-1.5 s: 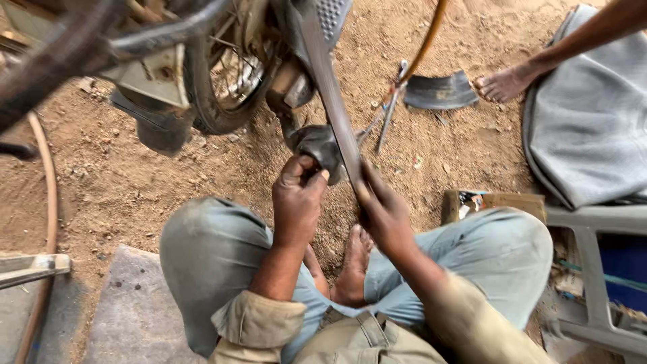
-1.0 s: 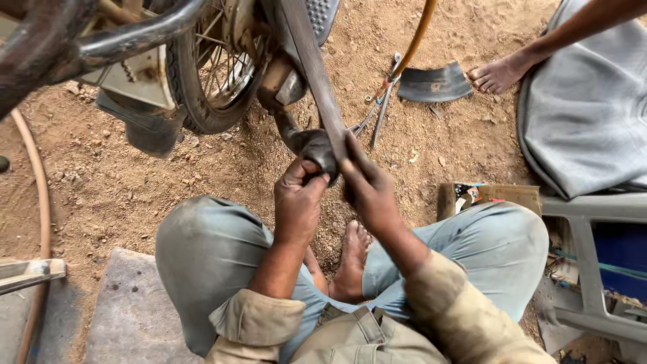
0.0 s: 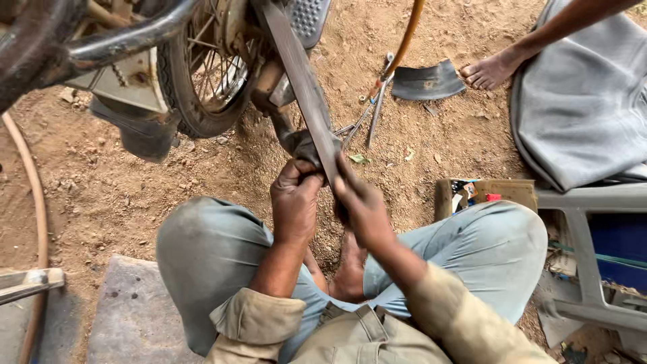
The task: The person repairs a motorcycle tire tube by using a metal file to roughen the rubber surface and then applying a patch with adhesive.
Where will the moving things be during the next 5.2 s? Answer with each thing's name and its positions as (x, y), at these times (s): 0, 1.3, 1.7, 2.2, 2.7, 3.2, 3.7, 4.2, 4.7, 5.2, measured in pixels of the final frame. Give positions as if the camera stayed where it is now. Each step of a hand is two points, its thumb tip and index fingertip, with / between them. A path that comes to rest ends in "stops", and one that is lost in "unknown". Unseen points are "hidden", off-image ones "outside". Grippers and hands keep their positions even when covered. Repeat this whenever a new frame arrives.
long flat metal file: (306, 101) (321, 109) (306, 92) (316, 113) (343, 188) (354, 211) (358, 209) (334, 167) (335, 121) (325, 103)
black rubber inner tube: (305, 148) (313, 148) (309, 145) (312, 143) (305, 142) (303, 143) (325, 146) (312, 152) (323, 154) (320, 156)
left hand: (322, 172)/(321, 164) (319, 172)/(318, 159) (326, 172)/(324, 163) (326, 170)/(325, 161) (323, 170)/(320, 167) (317, 170)/(314, 166) (324, 176)/(321, 167) (319, 179)/(320, 169) (334, 180)/(336, 171) (335, 183)/(339, 172)
right hand: (343, 192)/(345, 167) (359, 189)/(359, 165) (346, 183)/(346, 161) (354, 204)/(356, 179) (370, 239)/(368, 215) (379, 250)/(376, 227) (385, 250)/(383, 225) (369, 221)/(367, 198) (368, 198)/(365, 175) (358, 183)/(356, 160)

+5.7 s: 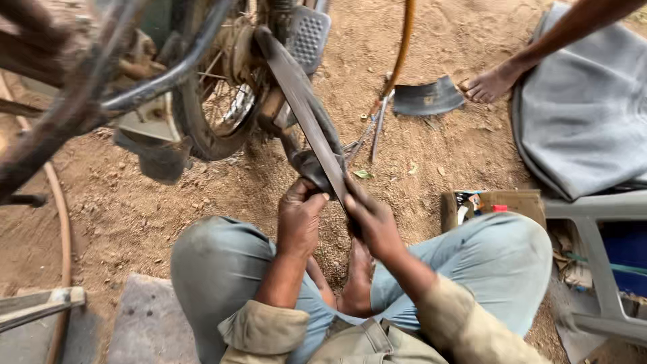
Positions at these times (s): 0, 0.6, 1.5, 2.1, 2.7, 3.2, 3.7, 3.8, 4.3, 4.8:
long flat metal file: (315, 140) (360, 168) (332, 146) (335, 159) (349, 169) (340, 146) (328, 116) (342, 160) (330, 135) (319, 122)
left hand: (327, 197)/(330, 186) (319, 196)/(310, 175) (333, 206)/(334, 192) (323, 199)/(320, 181) (328, 197)/(327, 181) (330, 198)/(330, 181) (328, 200)/(327, 180) (323, 201)/(321, 177) (321, 201)/(322, 182) (323, 201)/(323, 183)
right hand: (354, 211)/(352, 189) (388, 244)/(379, 236) (364, 211)/(364, 234) (367, 213)/(369, 240) (378, 226)/(378, 250) (371, 199)/(370, 224) (363, 189)/(362, 216) (376, 215)/(379, 246) (363, 201)/(364, 228) (354, 195)/(352, 221)

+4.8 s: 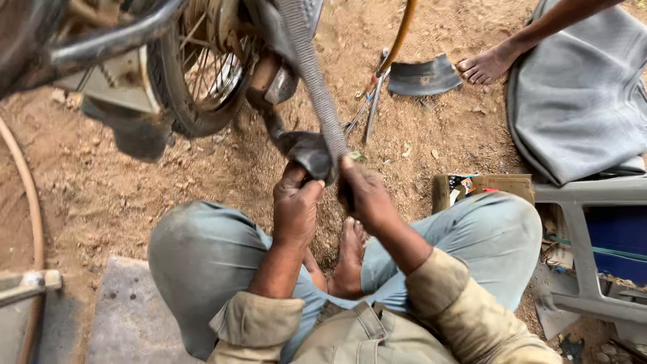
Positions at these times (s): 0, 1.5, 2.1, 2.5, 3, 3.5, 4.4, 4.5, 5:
long flat metal file: (318, 96) (346, 197) (338, 176) (321, 148) (324, 149) (307, 144) (347, 196) (347, 213) (350, 207)
black rubber inner tube: (308, 152) (305, 147) (310, 149) (307, 159) (301, 152) (296, 149) (296, 145) (298, 145) (305, 144)
left hand: (322, 182)/(323, 163) (326, 178)/(324, 168) (329, 181)/(328, 175) (315, 187)/(316, 167) (313, 179)/(304, 164) (311, 178)/(304, 168) (305, 173)/(299, 159) (308, 173)/(302, 160) (312, 178)/(310, 159)
right hand: (354, 176)/(351, 203) (376, 237)/(368, 256) (368, 223)/(366, 249) (355, 195)/(356, 218) (359, 198)/(360, 219) (345, 207)/(345, 231) (377, 230)/(378, 256) (373, 242)/(372, 267) (378, 240)/(379, 263)

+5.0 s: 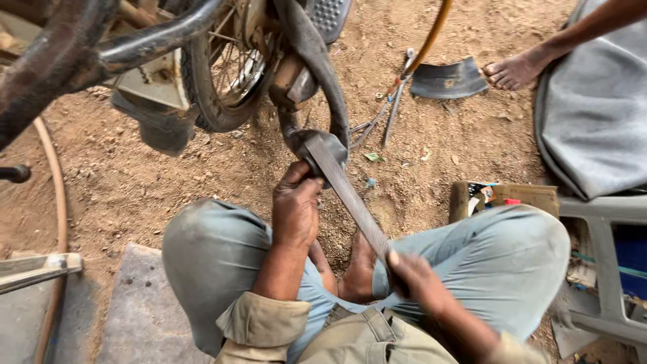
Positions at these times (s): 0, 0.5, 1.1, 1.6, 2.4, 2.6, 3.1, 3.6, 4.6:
long flat metal file: (358, 210) (362, 192) (362, 206) (358, 157) (341, 182) (313, 101) (348, 88) (356, 92) (370, 84)
black rubber inner tube: (313, 147) (315, 158) (313, 158) (324, 157) (311, 156) (314, 163) (326, 173) (324, 164) (341, 152)
left hand: (320, 181)/(318, 161) (322, 184)/(320, 163) (324, 185)/(324, 161) (327, 184)/(328, 159) (320, 185)/(319, 159) (321, 189)/(322, 166) (284, 172)/(321, 164) (301, 168)/(310, 167) (331, 159)/(332, 143)
right hand: (386, 244)/(386, 267) (389, 224)/(393, 254) (392, 238)/(395, 266) (389, 215)/(388, 242) (371, 230)/(365, 251) (352, 166)/(348, 187) (346, 166)/(351, 165) (358, 169)/(362, 169) (368, 163)/(367, 164)

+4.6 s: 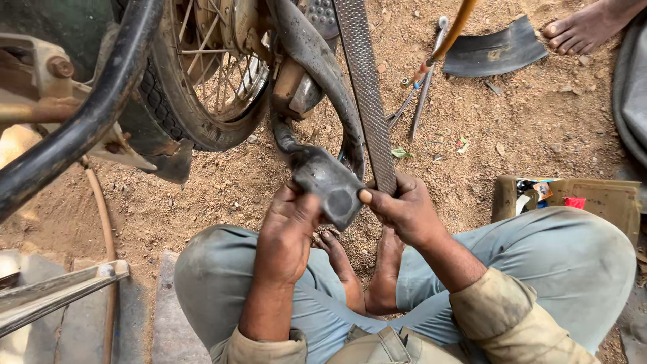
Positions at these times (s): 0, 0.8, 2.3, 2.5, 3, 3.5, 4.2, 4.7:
long flat metal file: (366, 96) (346, 198) (307, 169) (315, 121) (308, 116) (293, 134) (305, 129) (294, 117)
black rubber inner tube: (329, 184) (297, 197) (285, 194) (300, 197) (300, 191) (285, 196) (289, 199) (285, 194)
left hand: (311, 200)/(315, 178) (304, 225)/(293, 208) (310, 223)/(305, 206) (311, 225)/(308, 207) (319, 221)/(317, 208) (314, 222)/(308, 222) (307, 223)/(304, 216) (313, 223)/(308, 223)
right hand: (364, 194)/(365, 191) (391, 274)/(389, 238) (353, 257)/(356, 222) (358, 223)/(362, 185) (349, 215)/(351, 178) (345, 235)/(348, 200) (353, 233)/(353, 197) (344, 224)/(347, 189)

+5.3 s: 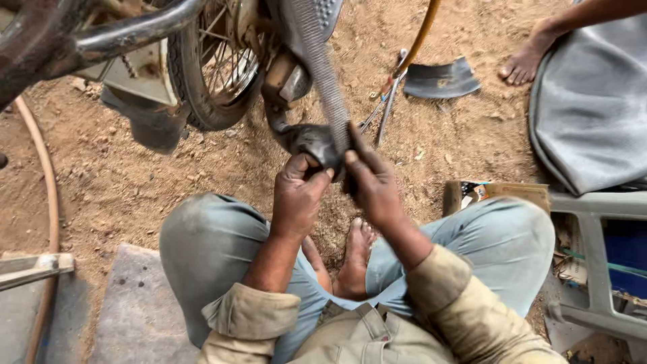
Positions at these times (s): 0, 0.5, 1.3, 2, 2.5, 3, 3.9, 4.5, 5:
long flat metal file: (326, 86) (320, 95) (364, 177) (362, 211) (363, 191) (369, 181) (331, 117) (324, 117) (331, 140)
black rubber inner tube: (314, 145) (309, 143) (327, 146) (312, 141) (315, 142) (327, 145) (319, 147) (319, 157) (318, 147)
left hand: (329, 170)/(329, 166) (334, 174)/(333, 172) (340, 174)/(338, 167) (329, 171)/(328, 165) (329, 172)/(328, 159) (338, 174)/(340, 162) (339, 176)/(343, 168) stops
right hand: (356, 172)/(355, 145) (355, 179)/(356, 153) (395, 231)/(393, 202) (386, 251)/(382, 226) (390, 237)/(388, 210) (397, 237)/(394, 210) (362, 194)/(360, 169) (362, 190)/(358, 167) (367, 208)/(366, 181)

